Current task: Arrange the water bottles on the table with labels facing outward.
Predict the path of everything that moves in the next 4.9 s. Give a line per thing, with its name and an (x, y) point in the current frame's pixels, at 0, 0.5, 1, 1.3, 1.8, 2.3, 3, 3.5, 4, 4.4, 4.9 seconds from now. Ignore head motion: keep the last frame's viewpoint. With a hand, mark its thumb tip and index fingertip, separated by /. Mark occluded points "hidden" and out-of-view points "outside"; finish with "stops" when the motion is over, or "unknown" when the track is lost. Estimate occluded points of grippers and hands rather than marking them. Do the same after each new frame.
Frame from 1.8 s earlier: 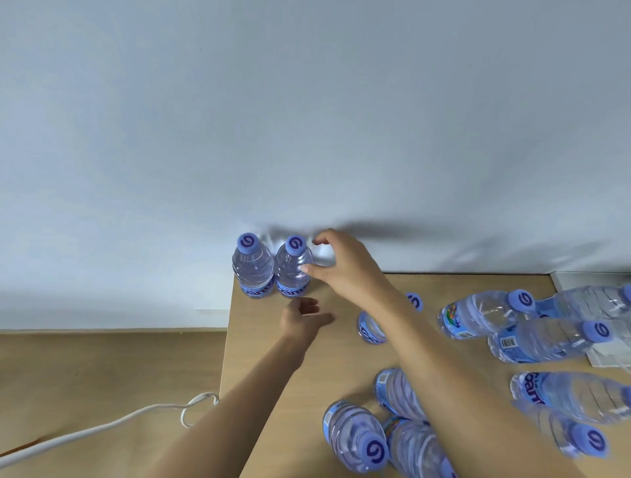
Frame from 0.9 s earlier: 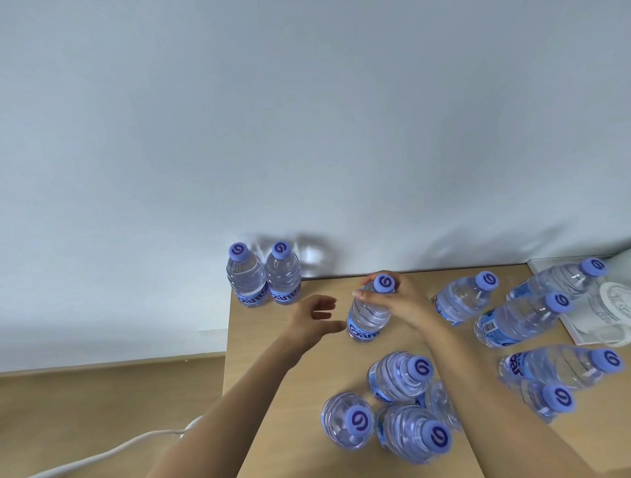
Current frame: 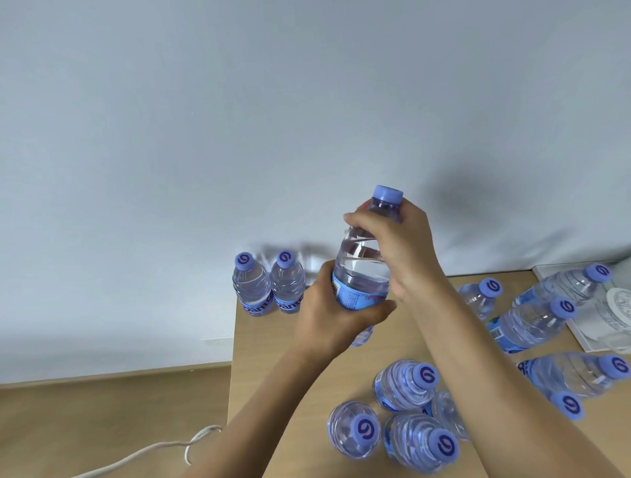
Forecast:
clear water bottle with blue cap and label: (366, 266) (366, 267) (362, 262) (356, 255) (361, 251) (390, 228) (403, 232) (383, 243) (364, 268) (354, 312) (352, 322)
left hand: (394, 306)/(362, 273) (382, 316)/(374, 287) (377, 308)/(378, 281) (372, 313)/(373, 281) (381, 319)/(379, 288) (423, 299)/(396, 265) (449, 312)/(410, 276) (423, 331)/(392, 280) (395, 341)/(371, 300) (378, 368)/(361, 332) (374, 374)/(358, 343)
right hand: (345, 218)/(360, 216) (350, 207)/(351, 204) (347, 213)/(351, 201) (340, 199)/(339, 189) (336, 205)/(341, 184) (358, 180)/(379, 167) (392, 184)/(391, 162) (366, 207)/(372, 182) (346, 241)/(345, 218) (335, 294)/(337, 275) (333, 301)/(335, 287)

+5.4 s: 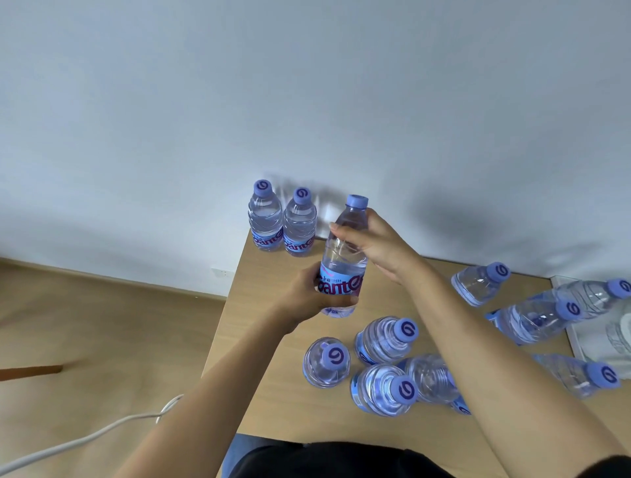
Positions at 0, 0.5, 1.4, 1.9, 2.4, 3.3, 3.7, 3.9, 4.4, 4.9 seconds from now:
clear water bottle with blue cap and label: (345, 258) (334, 248) (334, 221) (338, 220) (348, 220) stops
clear water bottle with blue cap and label: (385, 340) (385, 340) (385, 340) (385, 340) (385, 340) (386, 322) (394, 256) (400, 230) (409, 224) (412, 209)
left hand: (353, 301)/(344, 274) (342, 292)/(327, 263) (338, 255)/(315, 248) (340, 257)/(317, 255) (347, 258)/(345, 260) (355, 296)/(350, 285) (400, 312)/(395, 275) (416, 287)/(400, 256) (434, 278)/(405, 241) (431, 267)/(411, 236)
right hand: (329, 226)/(336, 225) (322, 240)/(328, 231) (326, 229)/(342, 207) (328, 228)/(349, 210) (368, 264)/(356, 266) (385, 306)/(385, 291) (415, 196)/(409, 213) (416, 155)/(415, 165) (414, 179)/(425, 171) (413, 159)/(427, 148)

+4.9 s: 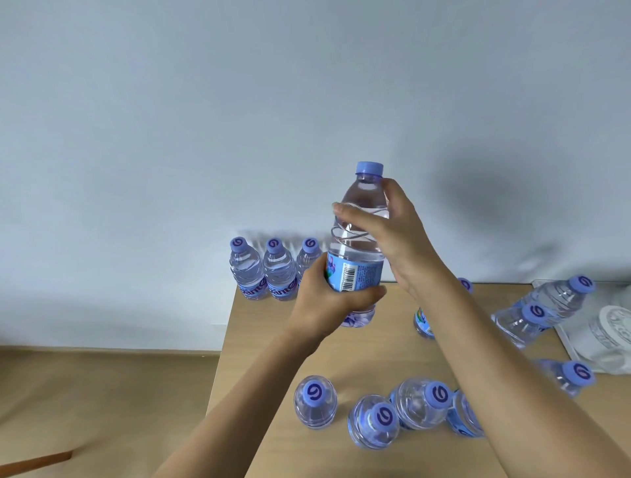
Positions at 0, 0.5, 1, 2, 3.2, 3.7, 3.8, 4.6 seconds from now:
clear water bottle with blue cap and label: (359, 245) (365, 243) (364, 242) (364, 238) (363, 225) (355, 224) (352, 226) (370, 258)
left hand: (379, 295)/(360, 270) (379, 301)/(376, 274) (388, 298)/(363, 264) (385, 301)/(355, 263) (377, 298)/(361, 264) (369, 294)/(355, 262) (367, 292)/(355, 265) (386, 314)/(374, 288)
right hand: (337, 208)/(353, 196) (355, 204)/(354, 190) (343, 199)/(362, 194) (345, 198)/(359, 194) (351, 189)/(355, 177) (343, 186)/(347, 177) (335, 180)/(344, 177) (362, 222)/(360, 223)

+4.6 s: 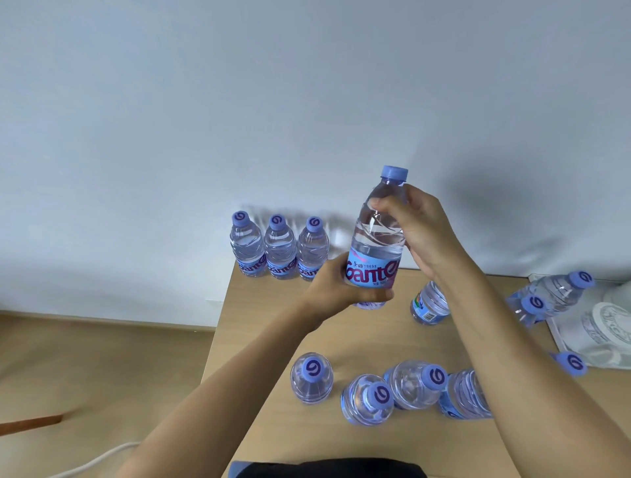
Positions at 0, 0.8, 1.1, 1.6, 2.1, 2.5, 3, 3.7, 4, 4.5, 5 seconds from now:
clear water bottle with blue cap and label: (378, 239) (356, 268) (352, 268) (344, 261) (343, 242) (344, 235) (349, 241) stops
clear water bottle with blue cap and label: (432, 303) (432, 303) (432, 303) (432, 303) (432, 303) (432, 303) (432, 303) (445, 292) (440, 286) (422, 245) (400, 234)
left hand: (390, 297)/(378, 271) (356, 320)/(355, 288) (352, 321)/(348, 289) (354, 304)/(337, 277) (352, 285)/(335, 291) (353, 276)/(339, 283) (378, 291)/(370, 288) (383, 290)/(377, 287) (379, 296)/(371, 285) (413, 309)/(405, 276) (407, 295)/(388, 265)
right hand: (373, 202)/(371, 203) (356, 247)/(358, 245) (347, 263)/(350, 256) (340, 272)/(341, 250) (340, 259)/(339, 233) (341, 251)/(354, 226) (375, 242)/(383, 233) (430, 280)/(438, 271) (426, 262)/(430, 266) (403, 176)/(400, 203) (371, 182)/(380, 188)

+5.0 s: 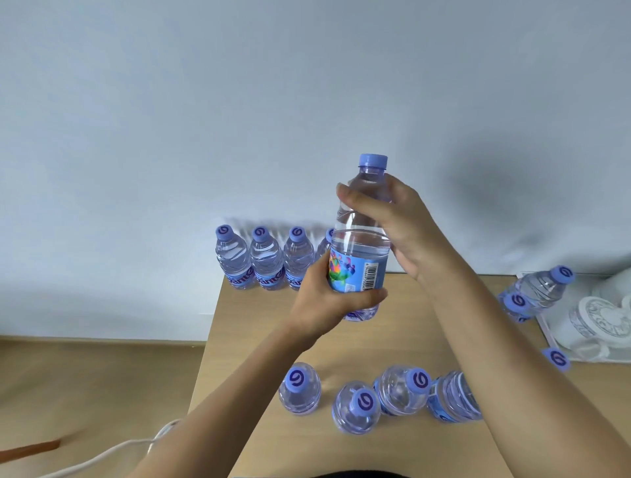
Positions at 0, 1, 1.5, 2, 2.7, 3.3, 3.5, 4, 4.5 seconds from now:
clear water bottle with blue cap and label: (362, 239) (357, 229) (364, 223) (360, 220) (355, 219) (353, 214) (345, 213) (342, 223) (301, 257)
left hand: (382, 299)/(364, 269) (379, 290)/(353, 252) (379, 295)/(366, 264) (382, 295)/(361, 256) (377, 284)/(353, 255) (370, 289)/(355, 267) (364, 282)/(342, 255) (364, 295)/(348, 266) (319, 317)/(308, 290)
right hand: (337, 190)/(349, 195) (338, 184)/(352, 184) (348, 177)/(354, 173) (337, 188)/(352, 172) (334, 184)/(352, 176) (335, 187)/(341, 169) (323, 180)/(341, 170) (319, 196)/(330, 180) (294, 216)/(296, 221)

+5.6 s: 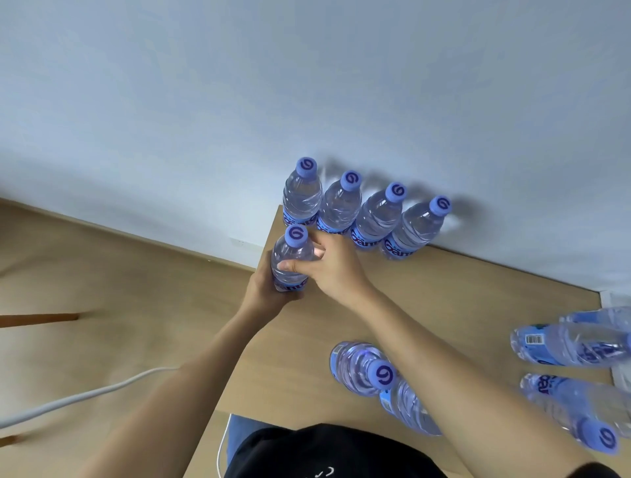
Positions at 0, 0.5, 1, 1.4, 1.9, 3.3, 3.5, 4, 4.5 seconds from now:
clear water bottle with blue cap and label: (292, 259) (291, 235) (293, 230) (291, 235) stops
clear water bottle with blue cap and label: (361, 368) (361, 368) (361, 368) (361, 368) (361, 368) (360, 345) (354, 327) (346, 329) (343, 374)
left hand: (302, 296)/(289, 254) (299, 268)/(284, 239) (303, 267)/(285, 231) (306, 296)/(281, 271) (328, 342)/(320, 321) (358, 449)/(350, 383) (363, 458)/(339, 410) outside/(334, 374) outside/(340, 440)
right hand: (279, 263)/(290, 241) (278, 237)/(291, 207) (278, 237)/(303, 191) (315, 295)/(319, 279) (335, 358)/(348, 329) (335, 344)/(333, 336) (315, 272)/(335, 238) (319, 288)/(350, 280) (303, 364)/(334, 324)

